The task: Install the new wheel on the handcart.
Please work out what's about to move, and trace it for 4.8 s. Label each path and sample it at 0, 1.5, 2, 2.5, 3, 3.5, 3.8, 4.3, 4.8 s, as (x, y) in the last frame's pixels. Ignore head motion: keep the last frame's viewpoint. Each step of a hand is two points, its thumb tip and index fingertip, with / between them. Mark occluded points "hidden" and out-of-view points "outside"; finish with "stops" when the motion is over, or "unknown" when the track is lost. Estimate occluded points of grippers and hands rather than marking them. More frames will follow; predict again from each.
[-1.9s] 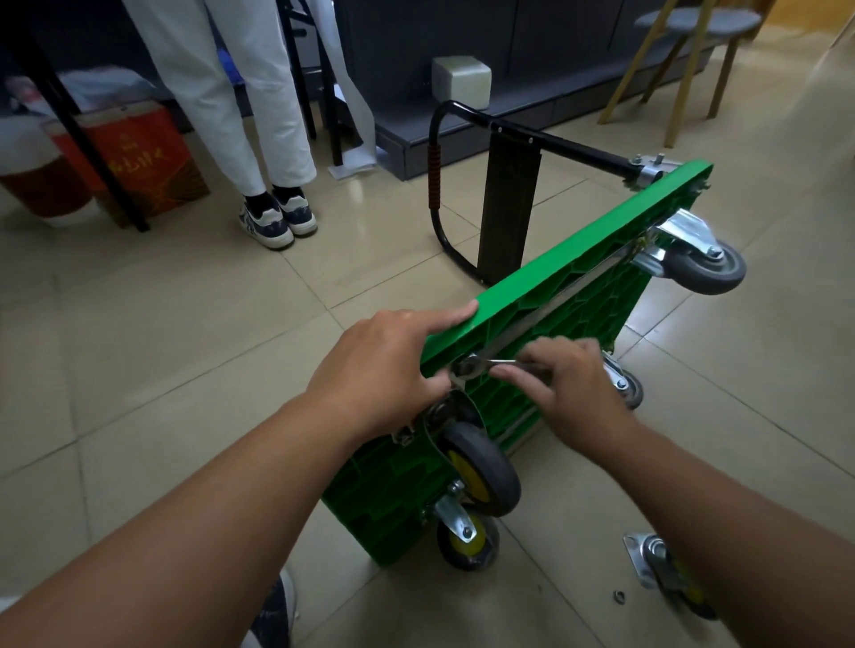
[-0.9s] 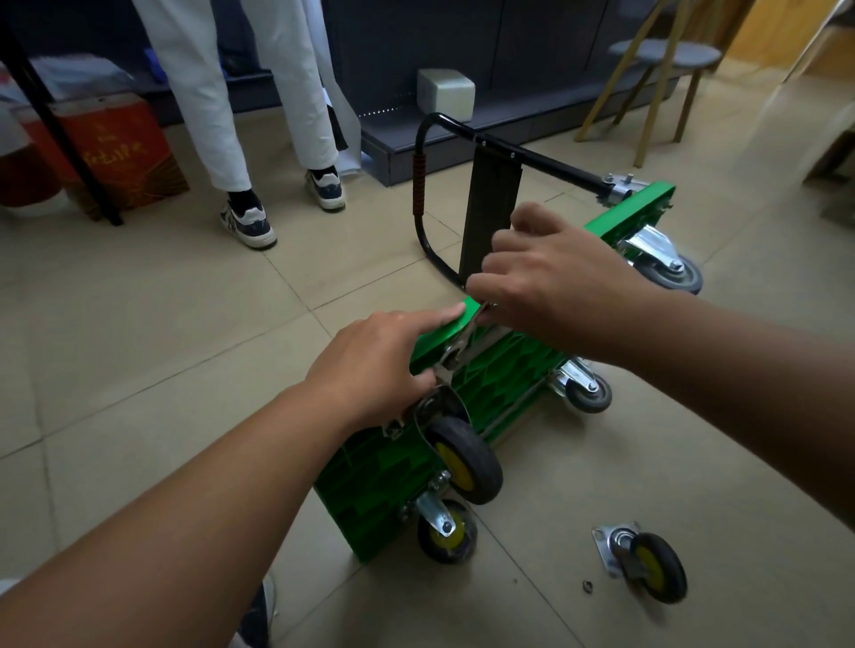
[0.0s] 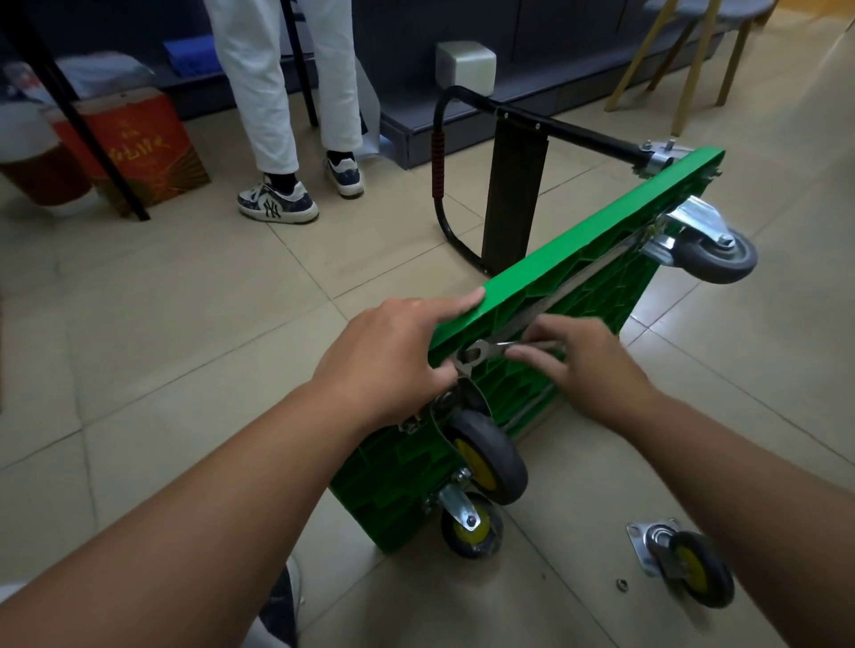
silver open-end wrench: (518, 346) (506, 325) (510, 363) (556, 409) (494, 320) (498, 330) (519, 343) (521, 359) (563, 321)
green platform handcart: (530, 318) (526, 354) (527, 331) (528, 335) (526, 353) (519, 362) (519, 327) (533, 326) (526, 339)
right hand: (509, 352)/(522, 355) (507, 320)/(531, 302) (502, 371)/(514, 389) (538, 411)/(571, 431) (494, 299)/(533, 274) (511, 306)/(540, 292) (515, 343)/(550, 343) (503, 357)/(529, 382) (556, 328)/(601, 309)

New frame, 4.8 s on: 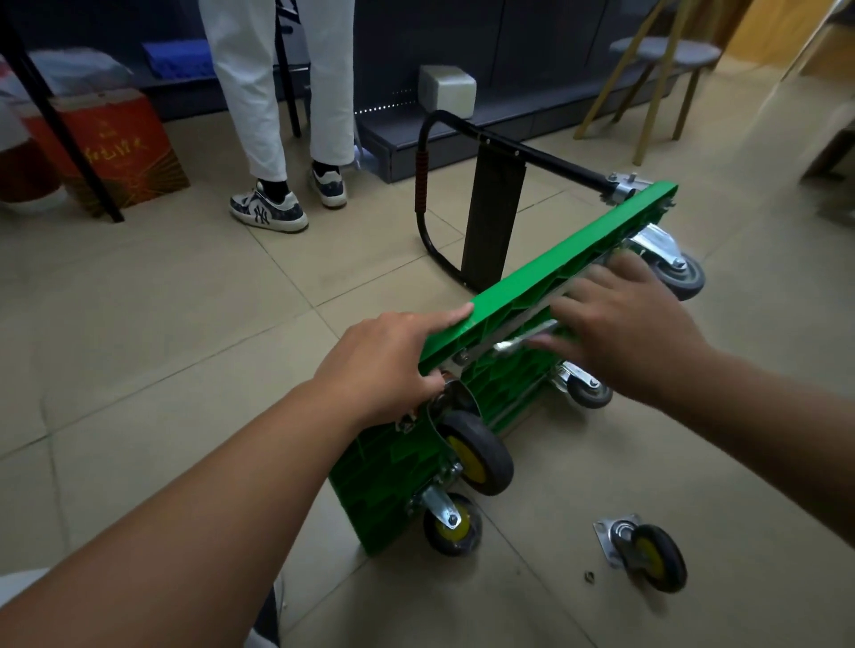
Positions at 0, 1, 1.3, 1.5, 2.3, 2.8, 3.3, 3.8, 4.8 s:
silver open-end wrench: (541, 330) (474, 338) (486, 332) (493, 339) (506, 320) (508, 325) (512, 336) (513, 346) (475, 329)
green platform handcart: (510, 345) (507, 361) (510, 357) (505, 362) (509, 349) (508, 357) (508, 327) (514, 332) (503, 358)
right hand: (536, 335)/(573, 320) (483, 307)/(515, 292) (487, 319)/(523, 298) (488, 339)/(528, 320) (500, 328)/(529, 305) (492, 342)/(541, 309) (491, 340)/(540, 327) (499, 351)/(543, 357) (483, 309)/(514, 281)

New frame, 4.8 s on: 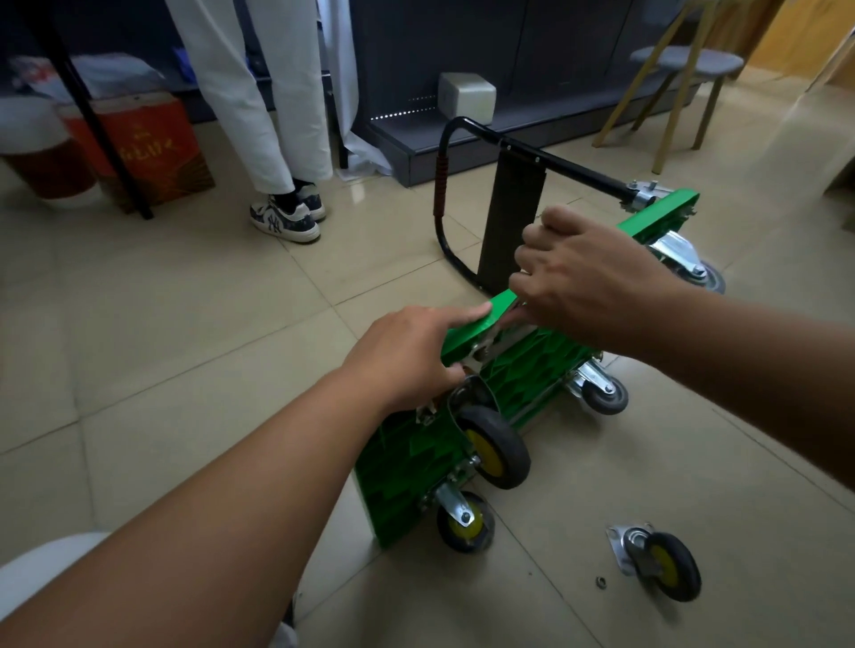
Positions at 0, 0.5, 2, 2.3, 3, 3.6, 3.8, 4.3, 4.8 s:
silver open-end wrench: (498, 327) (495, 337) (664, 348) (621, 487) (571, 527) (583, 532) stops
small steel nut: (600, 583) (600, 583) (600, 583) (600, 583) (600, 583) (600, 583) (602, 579) (612, 505) (636, 334)
green platform handcart: (525, 355) (525, 358) (546, 344) (545, 349) (533, 355) (535, 354) (535, 356) (538, 353) (542, 339)
right hand: (509, 307)/(538, 282) (500, 310)/(536, 287) (629, 358)/(630, 400) (552, 526)/(559, 529) (525, 622)/(521, 622) (559, 592)/(567, 604) (573, 586)/(597, 586) (555, 506)/(559, 505) (602, 333)/(593, 311)

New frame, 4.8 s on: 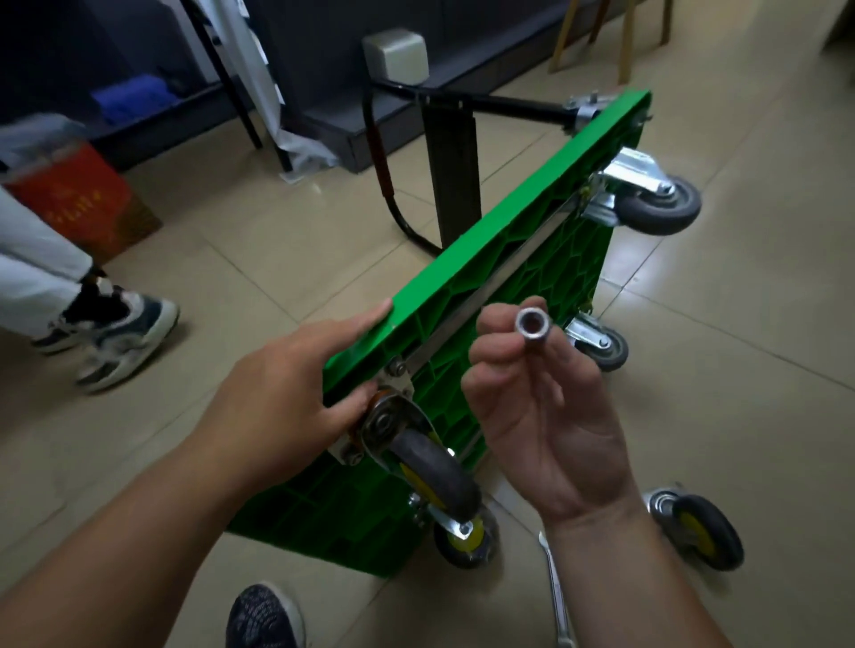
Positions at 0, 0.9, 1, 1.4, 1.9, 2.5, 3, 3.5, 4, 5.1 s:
small steel nut: (533, 323) (458, 356) (465, 386) (435, 398) (410, 394) stops
right hand: (500, 326)/(480, 300) (460, 370)/(467, 350) (462, 401)/(472, 386) (431, 411)/(439, 388) (402, 405)/(416, 396) (409, 388)/(416, 413) (404, 405)/(418, 398) (408, 387)/(411, 410) (406, 393)/(409, 414) (409, 403)/(418, 397)

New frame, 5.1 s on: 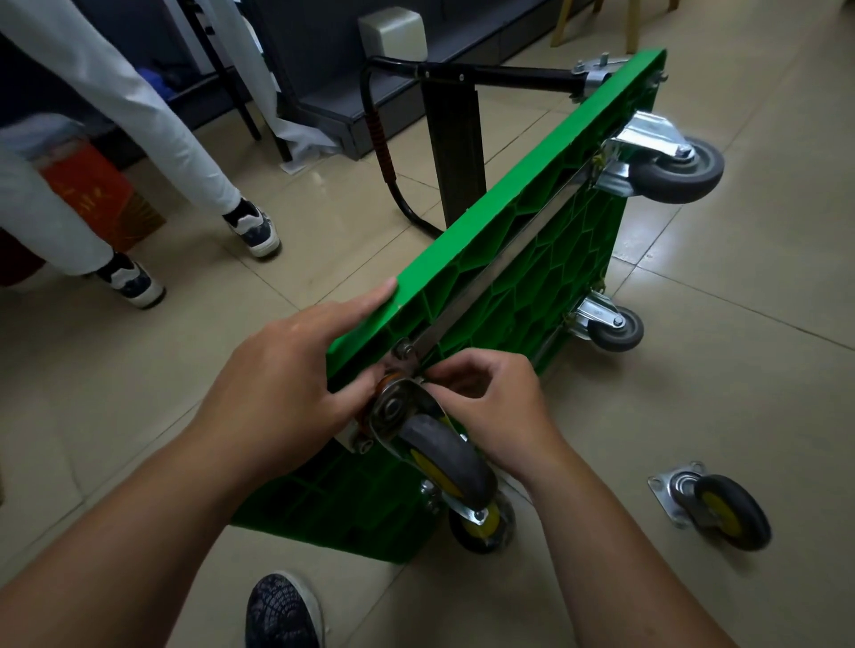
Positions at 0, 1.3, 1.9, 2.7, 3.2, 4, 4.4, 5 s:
silver open-end wrench: (518, 486) (518, 486) (518, 486) (574, 561) (571, 523) (423, 369) (411, 367) (392, 447)
small steel nut: (421, 378) (421, 379) (421, 377) (400, 385) (400, 385) (400, 385) (391, 394) (385, 405)
green platform handcart: (470, 310) (472, 309) (474, 308) (477, 318) (472, 314) (419, 340) (411, 338) (433, 338)
left hand: (387, 371)/(396, 270) (384, 373)/(396, 271) (384, 373)/(394, 271) (380, 375)/(387, 274) (384, 370)/(389, 268) (294, 387)/(324, 308) (288, 386)/(328, 309) (277, 385)/(325, 311)
right hand: (418, 387)/(428, 381) (425, 385)/(430, 382) (430, 386)/(429, 380) (565, 594)/(593, 585) (560, 549)/(564, 555) (429, 362)/(451, 344) (412, 355)/(442, 341) (381, 456)/(383, 488)

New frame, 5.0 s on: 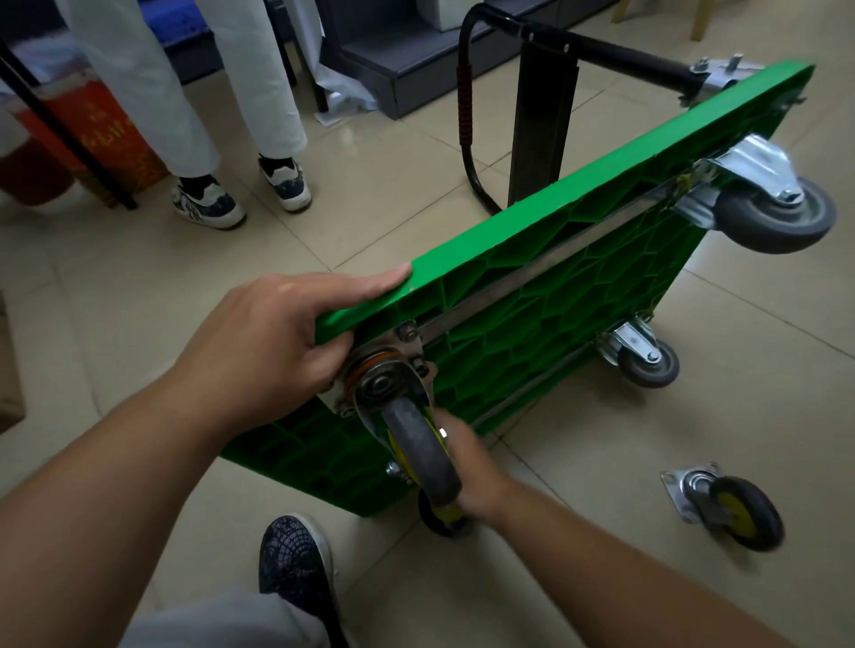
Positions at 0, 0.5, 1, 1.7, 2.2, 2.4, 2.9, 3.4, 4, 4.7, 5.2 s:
silver open-end wrench: (433, 408) (497, 353) (466, 338) (440, 411) (469, 325) (457, 337) (435, 401) (481, 344) (454, 337) (473, 409) (469, 343)
green platform handcart: (514, 301) (513, 307) (495, 310) (520, 299) (500, 312) (485, 315) (513, 304) (505, 307) (480, 312) (514, 303) (489, 308)
right hand: (422, 415)/(420, 446) (508, 349)/(534, 356) (476, 325)/(507, 306) (436, 423)/(439, 451) (481, 310)/(516, 293) (462, 323)/(493, 305) (420, 404)/(415, 437) (492, 329)/(521, 318) (466, 320)/(504, 301) (471, 409)/(482, 440) (475, 333)/(490, 319)

